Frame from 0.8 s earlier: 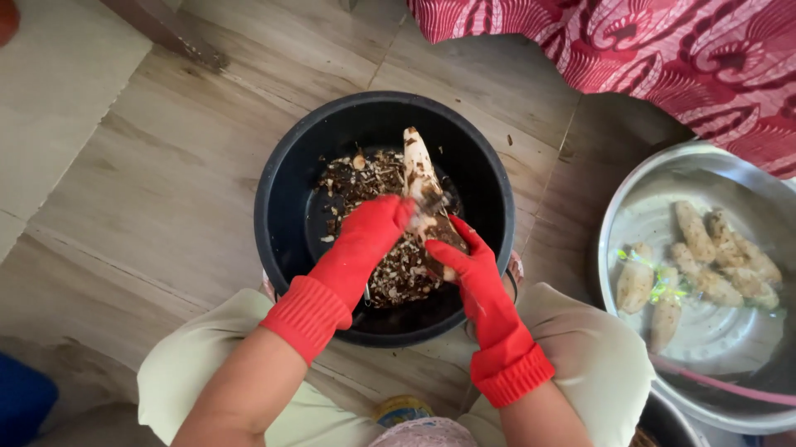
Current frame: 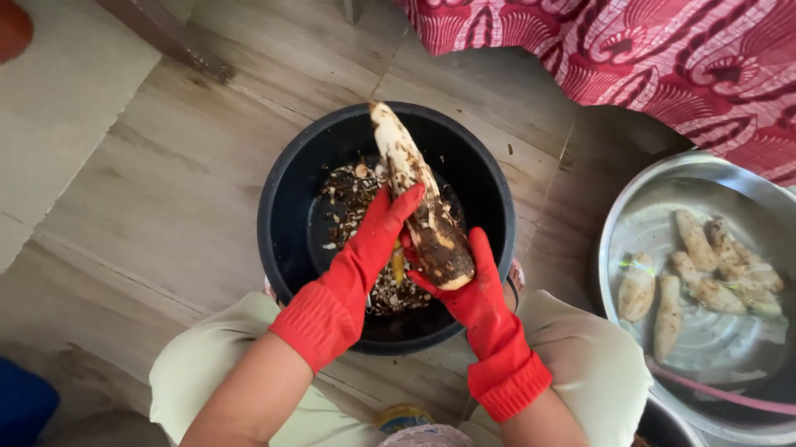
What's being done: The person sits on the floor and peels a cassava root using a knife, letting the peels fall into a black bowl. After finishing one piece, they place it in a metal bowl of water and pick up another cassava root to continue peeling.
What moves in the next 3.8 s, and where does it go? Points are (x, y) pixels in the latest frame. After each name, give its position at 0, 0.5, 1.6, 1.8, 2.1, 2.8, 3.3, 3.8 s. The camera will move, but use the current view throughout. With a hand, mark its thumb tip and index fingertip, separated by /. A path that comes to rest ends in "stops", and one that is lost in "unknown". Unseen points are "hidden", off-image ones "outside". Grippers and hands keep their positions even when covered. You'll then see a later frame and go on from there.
large partly peeled cassava root: (419, 195) (435, 200) (429, 205) stops
metal peeler with yellow handle: (398, 255) (429, 224) (418, 214) (427, 225) (409, 178) (413, 201) (410, 212) (411, 187)
left hand: (419, 183)/(408, 192) (430, 213)/(423, 240) (419, 210)/(404, 223) (425, 216)/(416, 240) (410, 186)/(396, 182) (405, 211)/(397, 207) (422, 220)/(398, 209) (414, 197)/(397, 204)
right hand: (481, 230)/(432, 226) (465, 230)/(452, 226) (465, 230)/(439, 238) (467, 229)/(440, 237) (469, 225)/(434, 234) (473, 228)/(433, 237) (470, 231)/(434, 239) (469, 231)/(448, 228)

